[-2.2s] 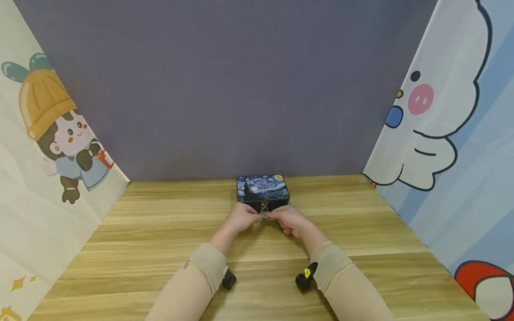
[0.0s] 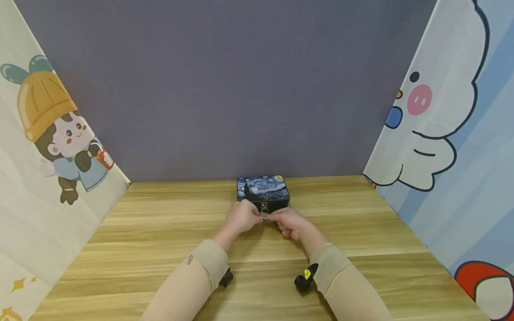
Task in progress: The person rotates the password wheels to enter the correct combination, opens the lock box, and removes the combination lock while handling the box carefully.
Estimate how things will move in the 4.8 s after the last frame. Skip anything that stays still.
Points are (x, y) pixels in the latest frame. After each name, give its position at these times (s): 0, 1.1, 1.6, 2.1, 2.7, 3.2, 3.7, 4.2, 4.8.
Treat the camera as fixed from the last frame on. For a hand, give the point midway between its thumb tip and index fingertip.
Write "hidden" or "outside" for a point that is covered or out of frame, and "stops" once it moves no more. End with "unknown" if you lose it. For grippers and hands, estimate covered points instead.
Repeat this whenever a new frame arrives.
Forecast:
left hand: (262, 222) (260, 220) (260, 212) (262, 215) (262, 216) (262, 216) (260, 216) (259, 217) (259, 211)

